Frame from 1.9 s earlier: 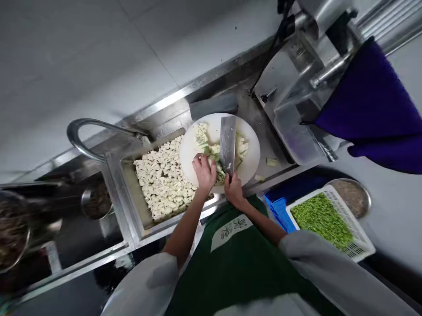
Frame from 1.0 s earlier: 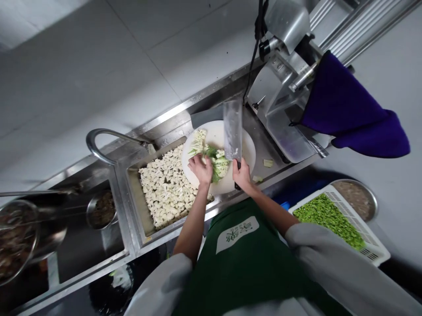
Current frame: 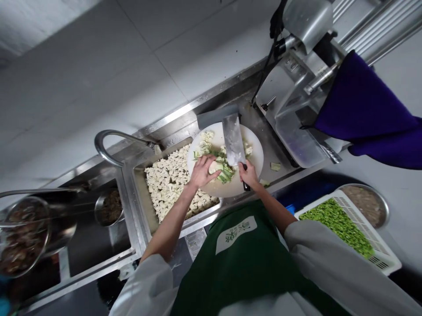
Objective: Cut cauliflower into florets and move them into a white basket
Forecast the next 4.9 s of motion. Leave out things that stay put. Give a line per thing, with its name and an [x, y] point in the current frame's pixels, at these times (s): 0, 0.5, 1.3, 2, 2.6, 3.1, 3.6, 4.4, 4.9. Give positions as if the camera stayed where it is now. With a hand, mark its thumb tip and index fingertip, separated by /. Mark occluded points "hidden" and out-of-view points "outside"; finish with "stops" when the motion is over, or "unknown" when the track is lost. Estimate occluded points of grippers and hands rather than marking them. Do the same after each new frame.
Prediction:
steel cleaver: [234, 142] [248, 139] [231, 144] [217, 148] [206, 173] [193, 166] [197, 153] [191, 165] [191, 163]
leafy cauliflower stalk: [218, 167] [223, 162] [217, 163] [206, 177] [200, 177] [200, 176] [200, 179] [199, 190] [191, 203]
left hand: [221, 171]/[218, 160] [223, 161]/[214, 157] [228, 172]/[221, 159] [213, 191]/[202, 188] [208, 185]/[194, 184] [208, 187]/[199, 181] [208, 190]/[200, 186] [205, 195]/[199, 194] [196, 206]/[189, 211]
right hand: [237, 163]/[241, 167] [246, 170]/[246, 172] unknown

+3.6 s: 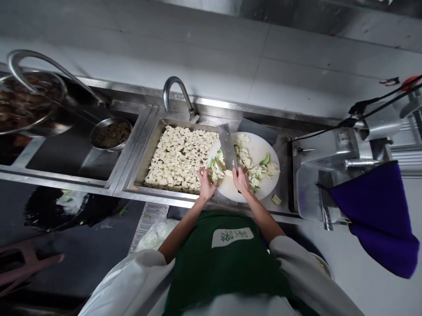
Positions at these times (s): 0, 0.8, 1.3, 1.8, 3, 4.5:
steel cleaver: [228, 147] [217, 153] [217, 151] [220, 150] [283, 180] [298, 194]
leafy cauliflower stalk: [216, 169] [210, 176] [194, 182] hidden hidden hidden
green cauliflower leaf scraps: hidden [223, 147] [223, 147] [223, 147] [241, 145] [262, 147]
left hand: [215, 182]/[213, 174] [211, 184]/[209, 180] [197, 188]/[188, 188] unknown
right hand: [233, 169]/[233, 172] [224, 176]/[226, 176] [225, 169]/[227, 169] [229, 168]/[231, 170] [275, 202]/[273, 208] [288, 212]/[285, 219]

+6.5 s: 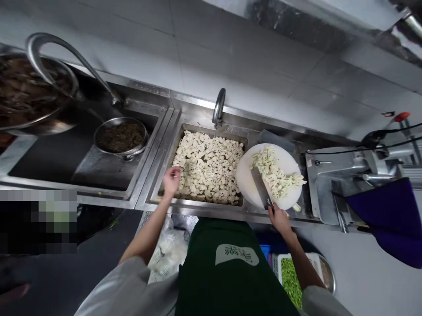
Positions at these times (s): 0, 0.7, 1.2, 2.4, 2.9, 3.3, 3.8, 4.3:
steel cleaver: [261, 187] [259, 187] [263, 184] [278, 192] [264, 197] [270, 197] [272, 198] [264, 200]
cauliflower floret: hidden [223, 161] [253, 181] [257, 186] [255, 188] [254, 188] hidden hidden
right hand: [269, 208]/[270, 207] [268, 204]/[269, 203] [271, 202]/[271, 203] [284, 212]/[283, 213] [275, 218]/[273, 220] [281, 217]/[280, 218] [283, 221]/[281, 222] [276, 219]/[274, 221]

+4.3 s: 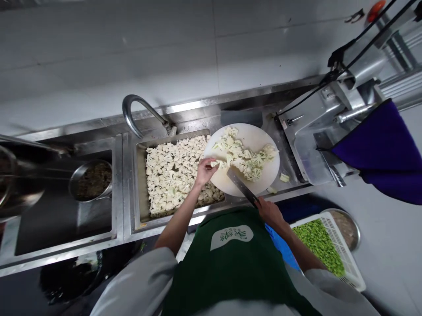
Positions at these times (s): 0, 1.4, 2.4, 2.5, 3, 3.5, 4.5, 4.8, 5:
steel cleaver: [241, 186] [217, 165] [223, 148] [219, 148] [244, 142] [265, 149] [236, 178] [231, 179] [229, 176]
cauliflower floret: [219, 164] [223, 182] [226, 171] [224, 171] [225, 168] hidden hidden hidden hidden
cauliflower floret: hidden hidden hidden hidden hidden [231, 169] [218, 172] stops
left hand: [218, 165]/[216, 160] [221, 184]/[222, 184] [224, 172]/[224, 171] [224, 172]/[224, 171] [231, 175]/[231, 168] [231, 179]/[233, 178] [215, 175]/[215, 173] stops
right hand: [256, 203]/[258, 204] [230, 185]/[230, 185] [232, 169]/[233, 170] [229, 170]/[230, 170] [251, 165]/[252, 165] [268, 175]/[268, 175] [253, 195]/[255, 197] [247, 194]/[249, 195] [242, 190]/[245, 191]

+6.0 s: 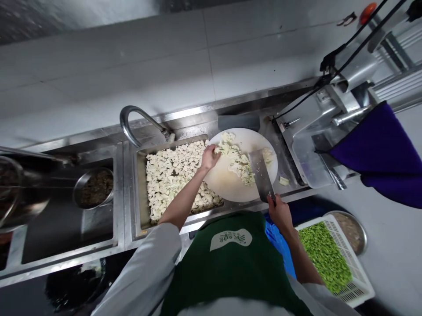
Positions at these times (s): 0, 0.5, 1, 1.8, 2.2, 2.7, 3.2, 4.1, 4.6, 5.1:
steel cleaver: [261, 176] [233, 182] [232, 181] [231, 185] [243, 177] [251, 174] [244, 186] [233, 178] [264, 176] [259, 177]
long-stemmed cauliflower floret: [219, 149] [217, 175] [217, 178] [221, 181] [222, 182] [222, 178] hidden hidden hidden hidden
cauliflower floret: hidden hidden hidden hidden [221, 165] [221, 165] [219, 164] [222, 177] [230, 175] hidden
cauliflower floret: hidden [213, 156] [213, 156] [213, 156] [213, 156] [213, 156] [213, 156] [213, 156] [213, 156] [222, 163]
left hand: [221, 153]/[219, 149] [216, 179]/[217, 179] [216, 180]/[218, 179] [220, 182]/[221, 183] [225, 185]/[223, 179] [223, 181]/[222, 181] [211, 168]/[214, 166] [223, 182]/[223, 181] [236, 177]/[230, 163] [231, 172]/[228, 164]
right hand: [268, 198]/[268, 201] [250, 200]/[252, 202] [247, 197]/[250, 196] [246, 202]/[247, 201] [257, 198]/[261, 200] [262, 198]/[264, 201] [259, 202]/[261, 205] [248, 196]/[251, 197] [273, 200]/[273, 201] [269, 199]/[269, 202]

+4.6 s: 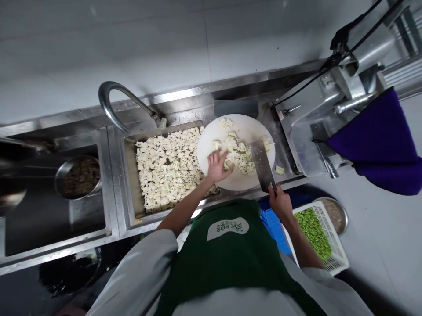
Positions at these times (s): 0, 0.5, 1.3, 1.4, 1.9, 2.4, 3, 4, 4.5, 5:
steel cleaver: [262, 165] [257, 166] [228, 177] [224, 176] [232, 164] [211, 152] [224, 146] [262, 154] [210, 150] [207, 150]
cauliflower floret: [226, 123] [226, 123] [226, 123] [226, 123] [207, 140] [214, 172] [220, 164] hidden hidden hidden
cauliflower floret: hidden hidden hidden hidden [231, 138] [231, 138] hidden [211, 144] [212, 164] [210, 164]
left hand: [233, 166]/[227, 152] [228, 161]/[225, 153] [205, 139]/[207, 136] [216, 127]/[218, 122] [208, 143]/[204, 140] [212, 172]/[213, 173] [224, 169]/[221, 161] [213, 149]/[211, 144] [212, 169]/[213, 169] [209, 166]/[211, 163]
right hand: [270, 189]/[269, 190] [266, 188]/[265, 191] [245, 192]/[247, 193] [240, 191]/[242, 191] [244, 180]/[244, 181] [226, 177]/[225, 176] [235, 167]/[236, 166] [265, 180]/[263, 183] [226, 173]/[227, 173] [221, 167]/[221, 167]

